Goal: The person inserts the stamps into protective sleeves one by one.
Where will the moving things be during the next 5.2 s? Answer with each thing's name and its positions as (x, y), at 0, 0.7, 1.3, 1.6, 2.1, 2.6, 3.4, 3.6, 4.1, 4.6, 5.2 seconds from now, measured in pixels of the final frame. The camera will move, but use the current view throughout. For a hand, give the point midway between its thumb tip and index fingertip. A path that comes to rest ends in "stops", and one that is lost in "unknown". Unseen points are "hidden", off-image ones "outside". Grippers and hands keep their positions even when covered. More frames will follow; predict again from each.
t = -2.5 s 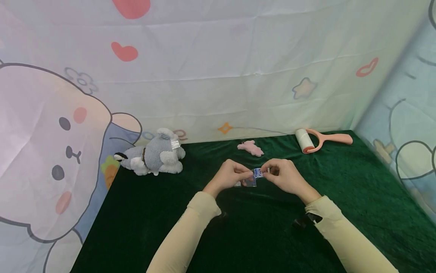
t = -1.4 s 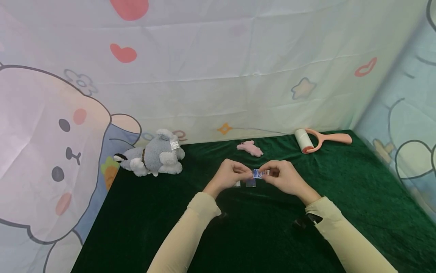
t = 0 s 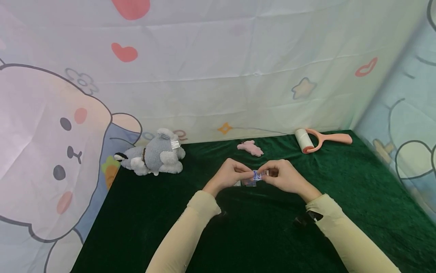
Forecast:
clear protective sleeve: (251, 177) (252, 176) (250, 176) (250, 176) (250, 175) (252, 175) (254, 176) (256, 178) (258, 179) (263, 178) (265, 179)
right hand: (256, 173) (255, 171) (255, 173) (256, 171) (256, 170) (256, 167) (256, 170) (256, 170) (257, 169) (268, 165) (273, 165)

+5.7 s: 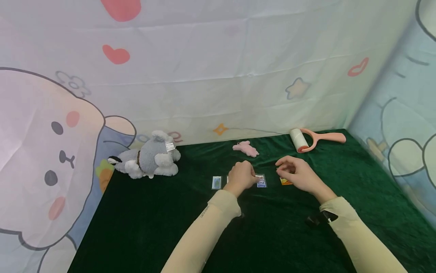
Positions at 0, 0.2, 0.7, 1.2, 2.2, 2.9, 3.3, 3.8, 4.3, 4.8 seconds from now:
yellow and orange stamp: (286, 182) (286, 182) (286, 182) (287, 183) (291, 185) (293, 186) (293, 186) (294, 186) (294, 186) (290, 182)
left hand: (253, 176) (253, 175) (259, 169) (267, 168) (278, 168) (279, 171) (280, 171) (278, 172) (279, 171) (276, 166)
right hand: (272, 166) (277, 168) (281, 172) (282, 176) (286, 178) (287, 177) (288, 177) (288, 178) (288, 177) (285, 176)

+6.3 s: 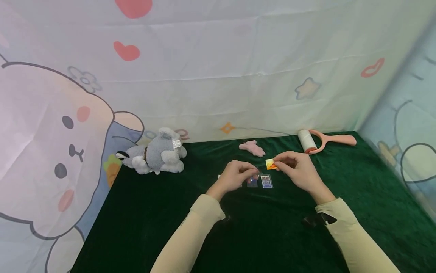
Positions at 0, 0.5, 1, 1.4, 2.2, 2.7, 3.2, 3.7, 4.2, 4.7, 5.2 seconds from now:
yellow and orange stamp: (272, 164) (267, 165) (266, 167) (265, 169) (265, 170) stops
right hand: (270, 160) (266, 163) (265, 164) (264, 166) (264, 168) stops

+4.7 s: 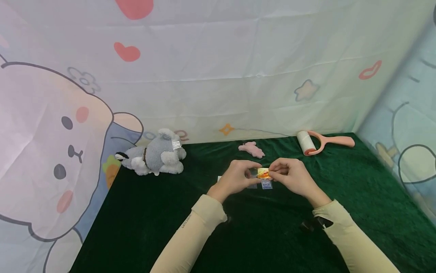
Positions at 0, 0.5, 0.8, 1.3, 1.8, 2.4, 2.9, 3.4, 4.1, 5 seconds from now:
yellow and orange stamp: (264, 174) (264, 174) (265, 174) (263, 174) (263, 174) (262, 174) (266, 176) (269, 174) (277, 179) (280, 181)
clear protective sleeve: (255, 173) (255, 174) (257, 174) (258, 174) (259, 174) (261, 174) (265, 176) (269, 174) (276, 179) (280, 181)
left hand: (258, 172) (259, 173) (259, 172) (259, 172) (261, 173) (264, 172) (264, 170) (264, 168) (269, 173) (272, 175)
right hand: (265, 170) (265, 171) (265, 171) (264, 170) (264, 170) (264, 168) (265, 168) (269, 167) (279, 167) (281, 167)

